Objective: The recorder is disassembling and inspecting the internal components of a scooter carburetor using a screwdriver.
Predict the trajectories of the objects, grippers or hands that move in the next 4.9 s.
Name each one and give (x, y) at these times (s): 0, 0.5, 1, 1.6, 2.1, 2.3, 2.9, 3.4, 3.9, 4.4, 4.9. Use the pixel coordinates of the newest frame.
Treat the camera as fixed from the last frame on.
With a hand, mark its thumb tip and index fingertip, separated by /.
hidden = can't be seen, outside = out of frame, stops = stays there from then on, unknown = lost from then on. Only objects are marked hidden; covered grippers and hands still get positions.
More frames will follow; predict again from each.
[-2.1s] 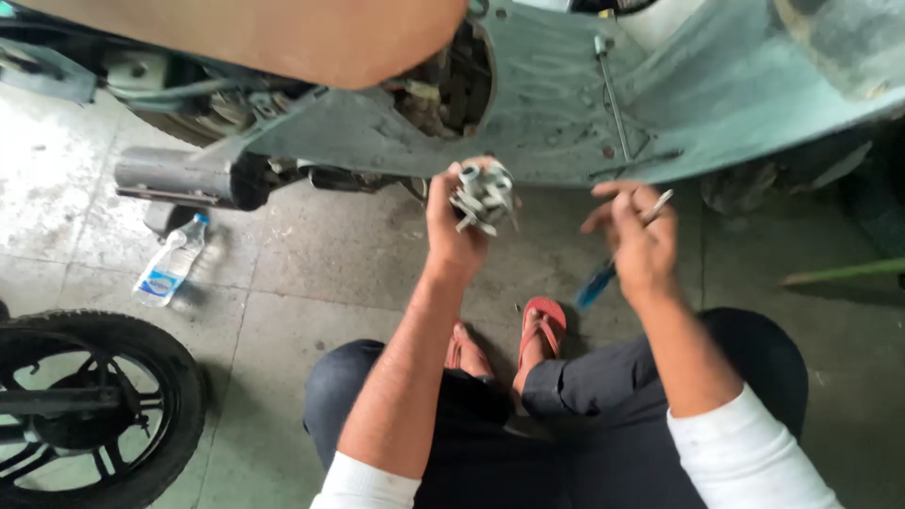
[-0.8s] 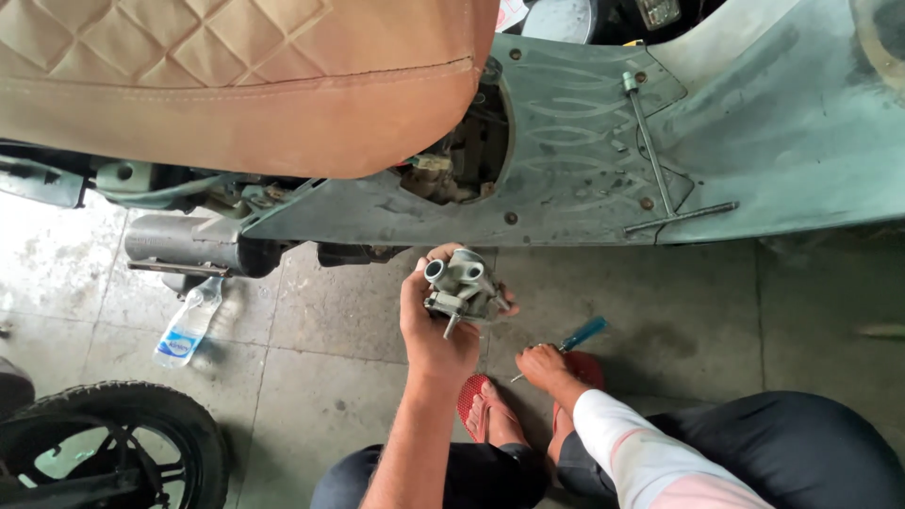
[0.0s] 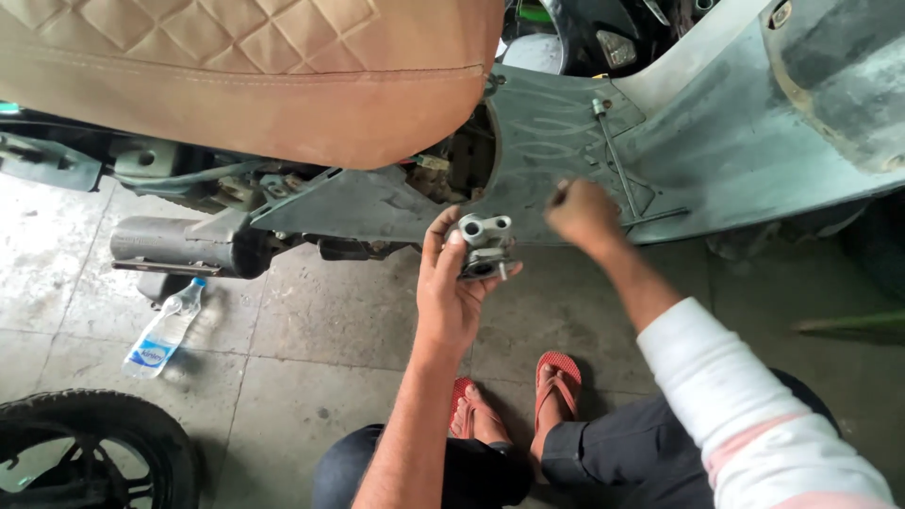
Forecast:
metal carburetor body: (484, 246) (486, 242) (449, 237) (429, 236) (447, 244) (443, 243) (507, 241) (543, 249) (542, 257) (537, 255) (527, 251)
carburetor float bowl: hidden hidden hidden hidden hidden hidden hidden (547, 276) (545, 282) (536, 281) (526, 280)
blue-handled screwdriver: hidden hidden (591, 249) (640, 240) (512, 315) (568, 373) (583, 353) (622, 310) (620, 311) (615, 309) (605, 306)
left hand: (455, 234)/(463, 210) (462, 231)/(476, 218) (408, 217)/(454, 210) (387, 215)/(436, 198) (408, 220)/(435, 207) (403, 220)/(437, 207) (468, 231)/(487, 201) (528, 251)/(537, 220) (539, 248)/(542, 232) (536, 243)/(540, 227) (517, 233)/(526, 218)
right hand: (552, 199)/(560, 201) (586, 172)/(592, 165) (619, 254)/(597, 255) (595, 285)/(589, 259) (508, 325)/(509, 324) (512, 343)/(510, 338) (512, 305)/(533, 249) (533, 283)/(543, 246) (532, 287)/(536, 251) (527, 294)/(533, 258) (525, 298)/(536, 246)

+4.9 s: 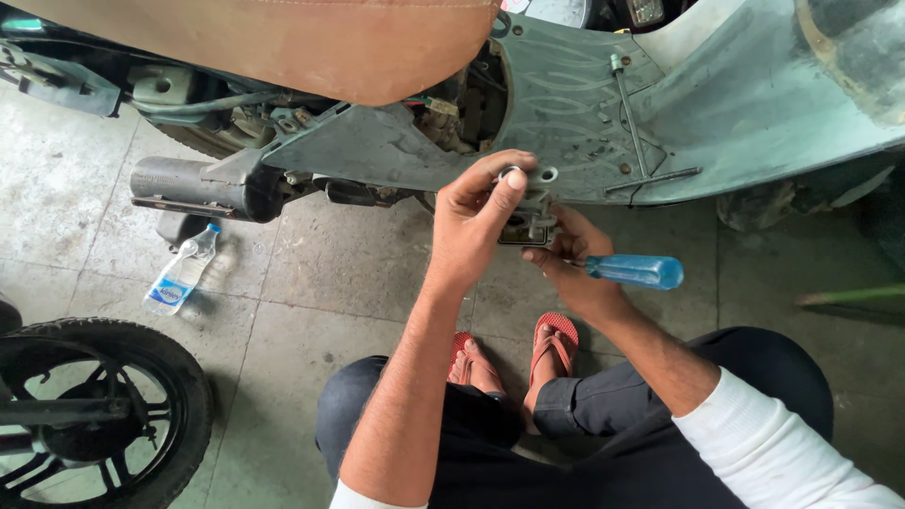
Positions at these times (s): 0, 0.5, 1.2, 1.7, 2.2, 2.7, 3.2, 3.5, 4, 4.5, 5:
metal carburetor body: (529, 198) (483, 181) (454, 190) (457, 195) (458, 200) (460, 203) (463, 205) (462, 200) (465, 205) stops
blue-handled screwdriver: (605, 266) (608, 271) (625, 285) (631, 286) (640, 290) (643, 286) (644, 287) (647, 288) (645, 293) (643, 292) (636, 297)
left hand: (519, 178)/(530, 165) (446, 153)/(470, 151) (411, 161)/(447, 152) (416, 166)/(470, 161) (423, 166)/(471, 162) (425, 168)/(473, 166) (426, 170)/(473, 169) (419, 170)/(463, 167) (424, 172)/(469, 175) stops

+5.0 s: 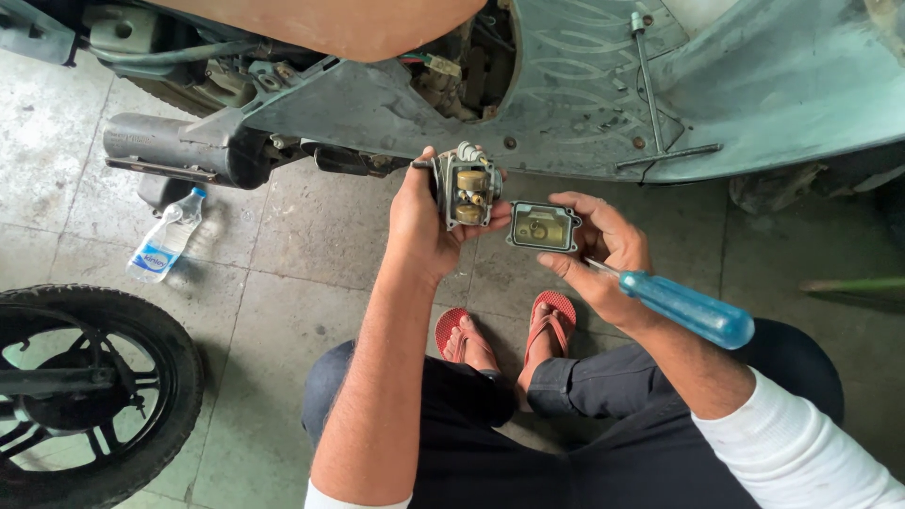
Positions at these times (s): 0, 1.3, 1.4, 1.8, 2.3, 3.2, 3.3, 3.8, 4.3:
metal carburetor body: (468, 189) (446, 161) (445, 161) (444, 162) (443, 160) (443, 164) (443, 163) (445, 163) (449, 169)
carburetor float bowl: (543, 226) (525, 311) (522, 311) (522, 309) (523, 308) (527, 297) (525, 291) (525, 281) (530, 259)
blue-handled screwdriver: (655, 293) (644, 384) (639, 385) (632, 391) (635, 391) (646, 378) (645, 374) (654, 359) (653, 337)
left hand: (427, 151)/(480, 153) (391, 141)/(449, 138) (391, 141)/(448, 137) (390, 141)/(446, 138) (389, 141)/(447, 137) (391, 141)/(447, 141) (392, 143)/(447, 141) (392, 141)/(449, 140) (402, 141)/(462, 138)
right hand: (543, 259)/(552, 202) (526, 342)/(530, 272) (524, 343)/(529, 272) (523, 340)/(532, 273) (525, 340)/(533, 271) (530, 330)/(536, 263) (528, 324)/(533, 258) (534, 311)/(537, 250) (535, 290)/(541, 230)

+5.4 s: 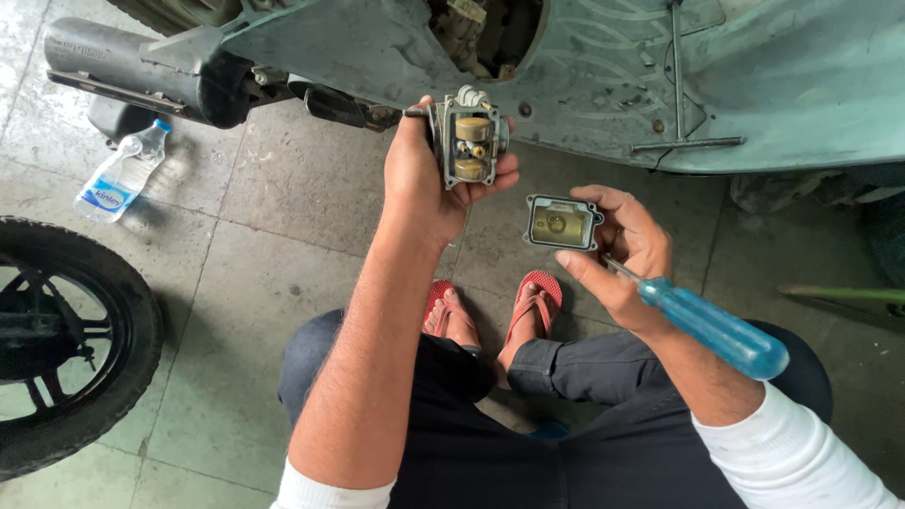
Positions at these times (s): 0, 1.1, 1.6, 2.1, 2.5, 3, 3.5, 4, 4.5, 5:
metal carburetor body: (470, 140) (474, 143) (493, 156) (548, 216) (563, 238) (564, 241) (562, 239) (542, 214) (515, 184) (513, 186)
carburetor float bowl: (561, 223) (563, 226) (591, 189) (644, 144) (649, 142) (650, 142) (650, 140) (648, 142) (616, 166) (614, 159)
blue-handled screwdriver: (679, 307) (673, 328) (696, 281) (749, 239) (755, 233) (754, 231) (753, 229) (747, 230) (722, 258) (712, 235)
left hand: (421, 102)/(487, 107) (422, 102)/(489, 104) (450, 103)/(519, 107) (516, 139)/(585, 172) (534, 158)/(602, 194) (527, 159)/(599, 195) (524, 158)/(595, 191) (504, 153)/(565, 172) (465, 138)/(525, 139) (466, 137)/(525, 140)
right hand: (564, 257)/(577, 196) (558, 263)/(582, 203) (584, 223)/(612, 165) (631, 180)/(671, 128) (636, 175)/(677, 125) (636, 174)/(676, 124) (637, 174)/(677, 124) (635, 177)/(675, 119) (606, 203)/(638, 140) (606, 192)/(637, 134)

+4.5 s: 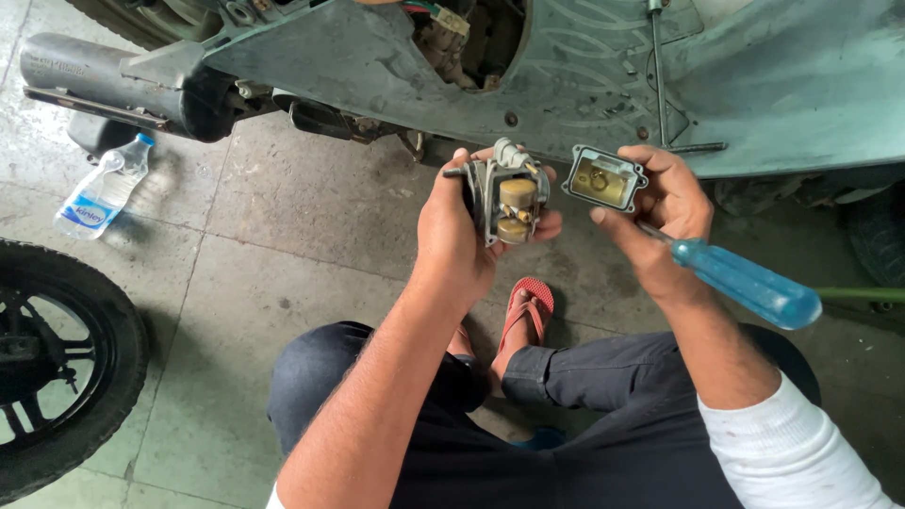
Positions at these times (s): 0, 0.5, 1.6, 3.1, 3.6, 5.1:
metal carburetor body: (508, 197) (506, 198) (494, 195) (484, 203) (482, 197) (494, 200)
carburetor float bowl: (604, 178) (602, 171) (632, 112) (643, 110) (640, 118) (664, 125)
blue-handled screwdriver: (708, 264) (698, 243) (691, 112) (676, 101) (676, 109) (744, 380)
left hand: (458, 152)/(516, 153) (459, 152)/(516, 154) (444, 154)/(505, 159) (440, 163)/(495, 162) (439, 160)/(493, 161) (447, 141)/(517, 138)
right hand: (596, 213)/(624, 153) (596, 203)/(623, 147) (616, 133)/(646, 102) (625, 124)/(655, 100) (633, 132)/(650, 112) (680, 383)/(673, 325)

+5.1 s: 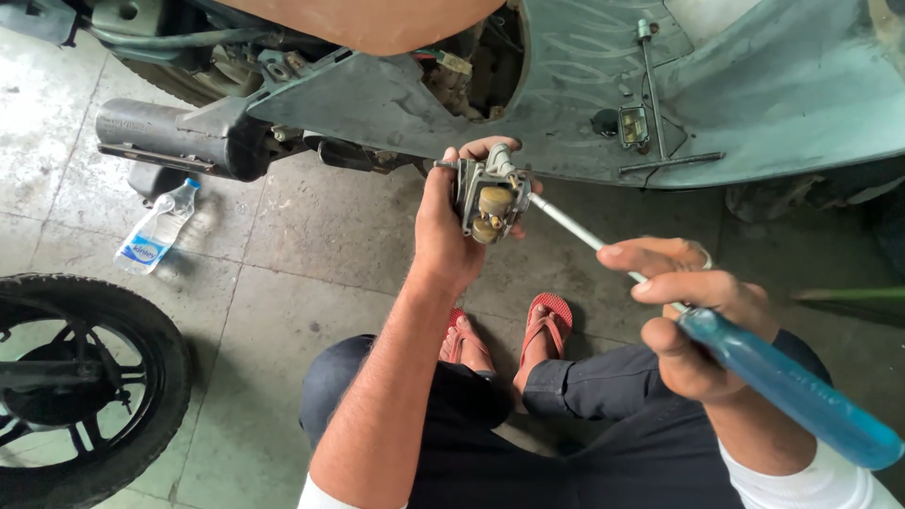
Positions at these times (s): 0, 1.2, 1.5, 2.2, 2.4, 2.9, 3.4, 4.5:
metal carburetor body: (492, 198) (487, 197) (477, 197) (484, 199) (487, 200) (488, 196) (527, 211) (536, 213)
blue-handled screwdriver: (707, 328) (720, 316) (707, 323) (709, 327) (712, 322) (680, 275) (602, 257) (606, 254)
left hand: (448, 149)/(509, 143) (450, 159)/(483, 148) (433, 159)/(482, 152) (443, 162)/(491, 157) (445, 160)/(492, 158) (438, 160)/(490, 144) (474, 183)/(523, 167) (482, 188)/(530, 174)
right hand: (651, 334)/(647, 289) (661, 314)/(655, 278) (652, 329)/(644, 286) (656, 331)/(641, 288) (657, 327)/(641, 287) (618, 263)/(620, 253) (562, 248)/(559, 239) (569, 246)/(565, 247)

